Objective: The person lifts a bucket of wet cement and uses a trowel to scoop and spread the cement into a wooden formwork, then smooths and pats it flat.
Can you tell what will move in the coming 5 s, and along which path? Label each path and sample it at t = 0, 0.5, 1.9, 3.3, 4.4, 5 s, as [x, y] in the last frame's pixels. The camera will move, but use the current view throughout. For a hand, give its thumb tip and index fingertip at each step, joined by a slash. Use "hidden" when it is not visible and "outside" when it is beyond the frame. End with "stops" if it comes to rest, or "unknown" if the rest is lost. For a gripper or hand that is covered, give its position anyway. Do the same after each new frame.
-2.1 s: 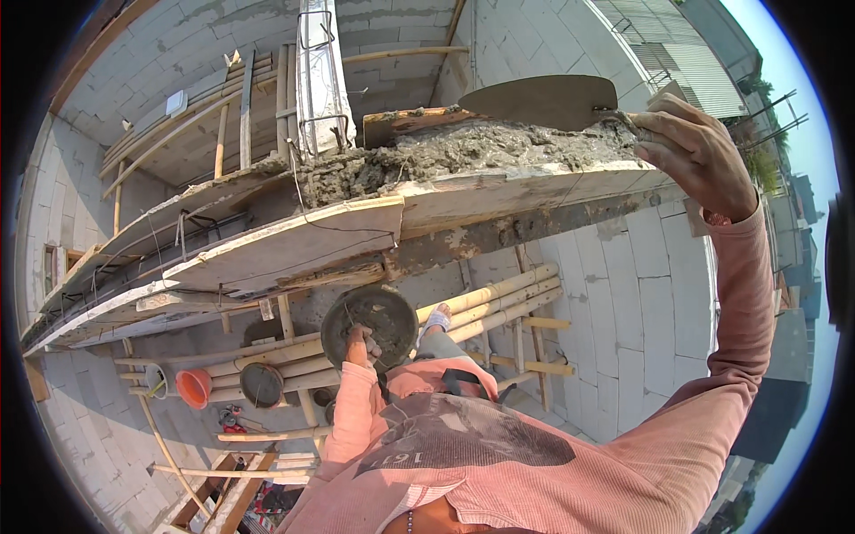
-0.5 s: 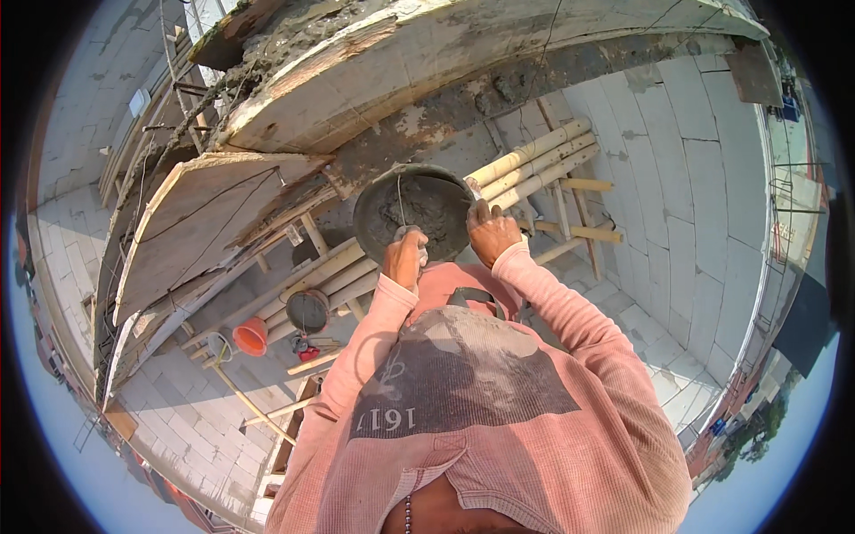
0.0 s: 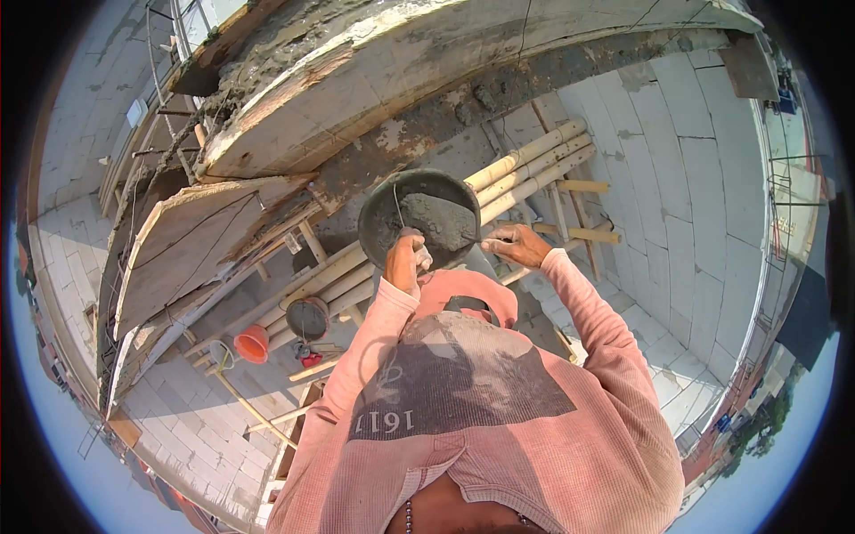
black cement bucket: [419, 220] [399, 217] [411, 231] [437, 208] [477, 200] [460, 191]
metal trowel with wooden handle: [446, 224] [704, 118] outside [713, 40] [487, 219] [639, 205]
left hand: [413, 235]/[417, 242] [391, 216]/[392, 226] [398, 241]/[397, 247] [424, 211]/[428, 219] [493, 213]/[494, 223] [464, 188]/[466, 197]
right hand: [489, 248]/[491, 246] [780, 193]/[764, 182] outside [781, 128]/[770, 102] [511, 246]/[509, 240] [695, 257]/[685, 252]

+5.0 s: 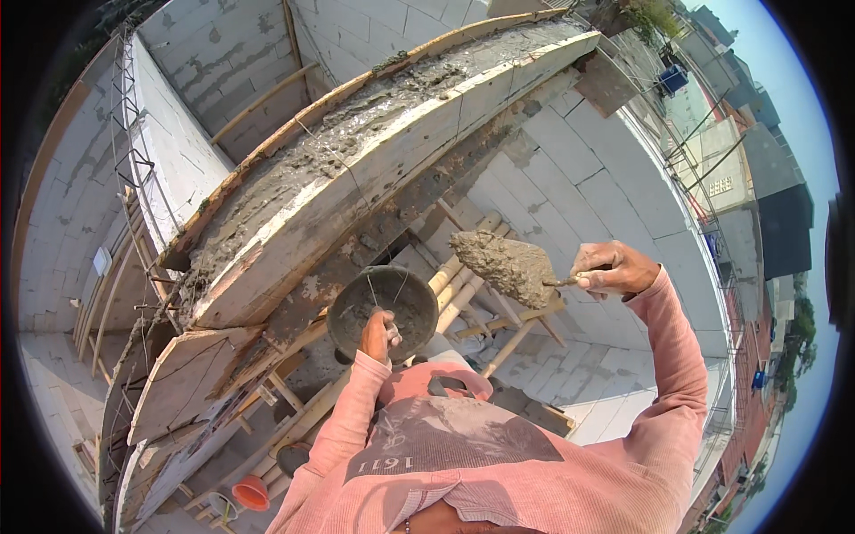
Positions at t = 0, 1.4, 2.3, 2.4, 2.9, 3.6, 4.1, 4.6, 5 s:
black cement bucket: [382, 314] [365, 340] [363, 343] [362, 343] [361, 344] [365, 342] [374, 335] [382, 327] [384, 331]
metal trowel with wooden handle: [518, 270] [471, 31] [483, 27] [483, 42] [419, 34] [344, 119] [417, 81] [495, 31] [465, 24]
left hand: [384, 311]/[388, 317] [352, 345]/[355, 352] [349, 348]/[353, 356] [348, 346]/[354, 354] [351, 348]/[356, 355] [357, 353]/[361, 358] [366, 346]/[369, 351] [371, 332]/[377, 338] [378, 333]/[388, 341]
right hand: [585, 284]/[578, 285] [527, 5]/outside [537, 23]/[529, 20] [537, 31]/[529, 28] [503, 15]/[495, 3] [407, 69]/[413, 71] [476, 36]/[471, 35] [539, 8]/[528, 2] [525, 0]/outside

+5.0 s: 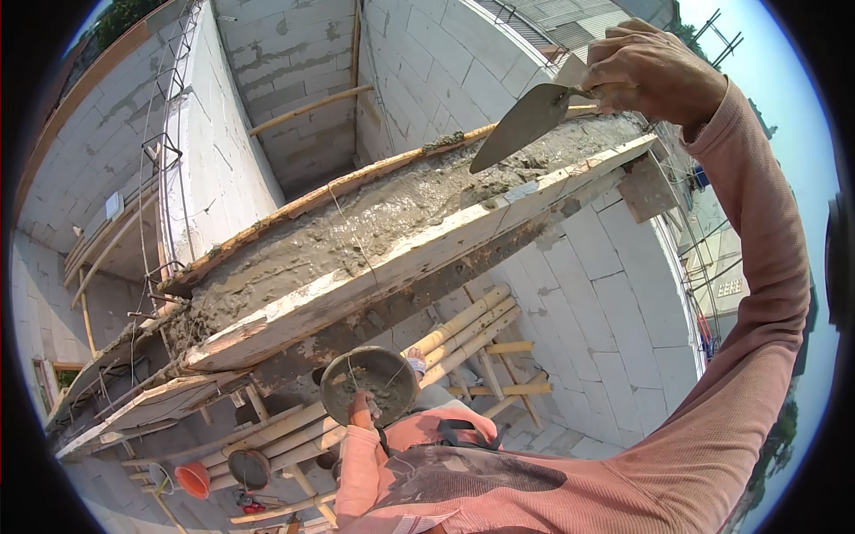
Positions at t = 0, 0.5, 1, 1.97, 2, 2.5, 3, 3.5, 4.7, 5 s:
black cement bucket: [367, 387] [364, 397] [373, 392] [385, 370] [386, 370] [432, 361] [438, 353] [426, 346] [398, 359] [399, 361]
metal trowel with wooden handle: [532, 120] [500, 180] [475, 150] [512, 369] [497, 377] [447, 373] [443, 371] [593, 315] [582, 135] [572, 115]
left hand: [362, 387]/[369, 397] [360, 401]/[365, 408] [364, 401]/[368, 407] [381, 372]/[384, 383] [385, 370]/[386, 382] [448, 379]/[442, 388] [437, 356]/[436, 367] [419, 341]/[421, 353] [381, 354]/[389, 362] [384, 356]/[390, 364]
right hand: [602, 110]/[588, 83] [581, 165]/[565, 143] [559, 151]/[539, 129] [545, 399]/[542, 400] [526, 404]/[524, 404] [440, 398]/[446, 392] [465, 399]/[464, 400] [639, 342]/[629, 345] [632, 140]/[623, 124] [623, 132]/[617, 115]

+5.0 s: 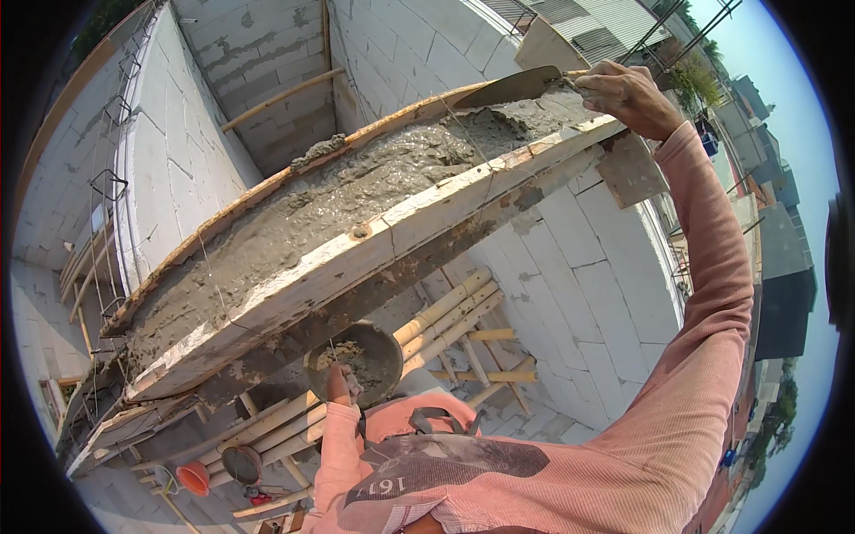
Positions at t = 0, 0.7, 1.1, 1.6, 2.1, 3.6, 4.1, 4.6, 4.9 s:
black cement bucket: [354, 366] [357, 365] [357, 365] [360, 363] [364, 360] [380, 364] [358, 363] [346, 365] [353, 367]
metal trowel with wooden handle: [524, 87] [546, 108] [548, 111] [538, 113] [616, 146] [406, 378] [581, 287] [572, 94] [579, 85]
left hand: [338, 362]/[346, 369] [337, 359]/[349, 372] [339, 361]/[350, 372] [339, 360]/[352, 371] [348, 356]/[358, 368] [373, 356]/[383, 370] [349, 348]/[358, 360] [314, 359]/[328, 371] [321, 360]/[334, 372]
right hand: [591, 106]/[583, 85] [618, 115]/[602, 94] [619, 116]/[600, 94] [611, 116]/[593, 95] [651, 222]/[634, 199] [439, 409]/[439, 403] [645, 319]/[636, 315] [634, 114]/[626, 92] [638, 106]/[629, 89]

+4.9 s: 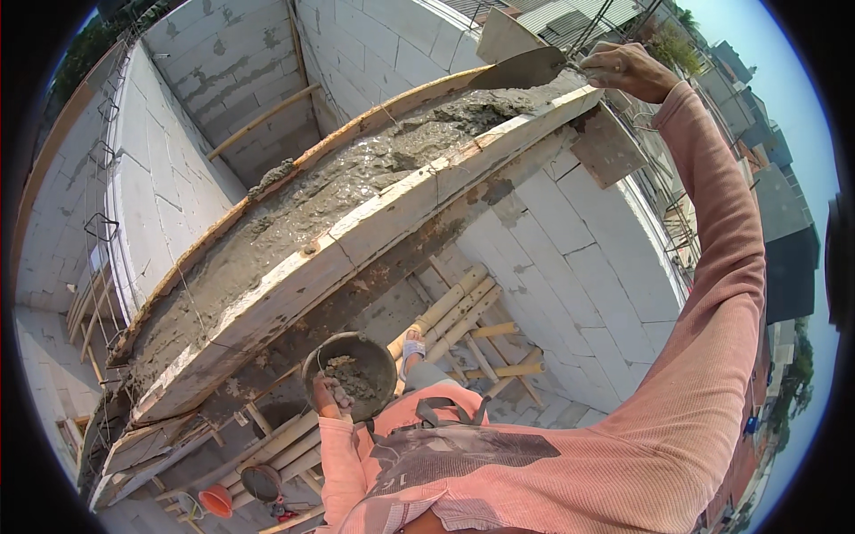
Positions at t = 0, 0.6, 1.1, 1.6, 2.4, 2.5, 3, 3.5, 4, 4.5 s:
black cement bucket: [349, 376] [351, 376] [355, 376] [358, 377] [362, 375] [361, 375] [367, 374] [366, 376] [368, 370] [375, 362]
metal trowel with wooden handle: [532, 69] [502, 104] [484, 80] [494, 86] [458, 119] [490, 102] [470, 113] [395, 147] [536, 72] [631, 151]
left hand: [318, 373]/[331, 384] [320, 377]/[336, 386] [323, 381]/[340, 388] [327, 383]/[343, 387] [334, 383]/[349, 390] [334, 383]/[349, 389] [340, 382]/[353, 389] [340, 386]/[354, 390] [339, 377]/[352, 384] [361, 362]/[366, 369]
right hand: [596, 81]/[586, 65] [564, 89]/[550, 73] [552, 79]/[538, 63] [552, 63]/[549, 63] [506, 90]/[521, 93] [534, 81]/[545, 86] [509, 83]/[522, 89] [445, 112]/[466, 114] [572, 60]/[585, 65] [676, 165]/[680, 169]

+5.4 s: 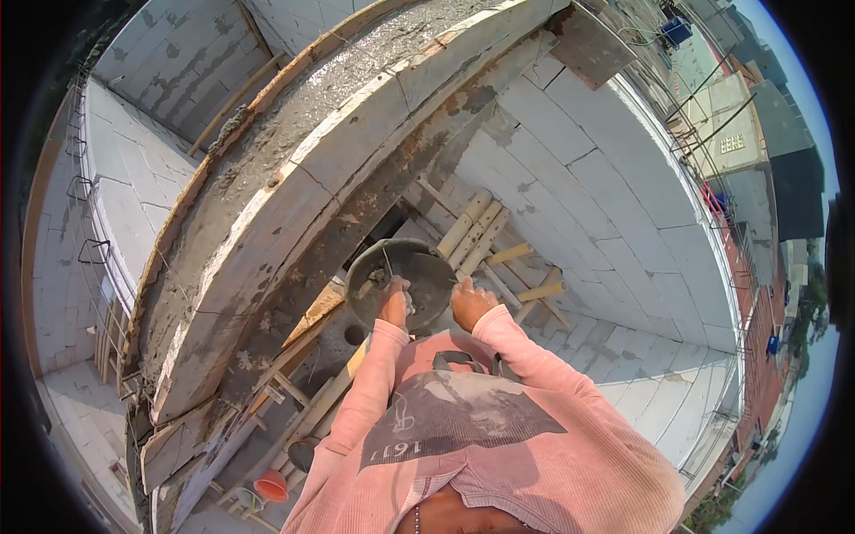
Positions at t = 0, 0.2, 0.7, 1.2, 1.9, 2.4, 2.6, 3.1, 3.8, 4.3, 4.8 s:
black cement bucket: [399, 286] [394, 288] [385, 294] [392, 280] [362, 309] [363, 314] [365, 321] [366, 345] [363, 340] [381, 332] [388, 320]
metal trowel with wooden handle: [438, 280] [429, 283] [412, 297] [496, 238] outside outside outside [445, 26] outside [440, 22] outside
left hand: [403, 279]/[404, 290] [426, 286]/[429, 295] [394, 297]/[397, 296] [374, 273]/[386, 283] [328, 308]/[346, 315] [333, 321]/[351, 325] [338, 332]/[356, 335] [339, 358]/[356, 358] [337, 358]/[350, 361] [357, 352]/[367, 356] [360, 341]/[374, 342]
right hand: [461, 304]/[462, 293] [443, 309]/[445, 300] [443, 317]/[445, 313] [536, 277]/[529, 277] outside outside outside outside/[448, 4] outside outside outside

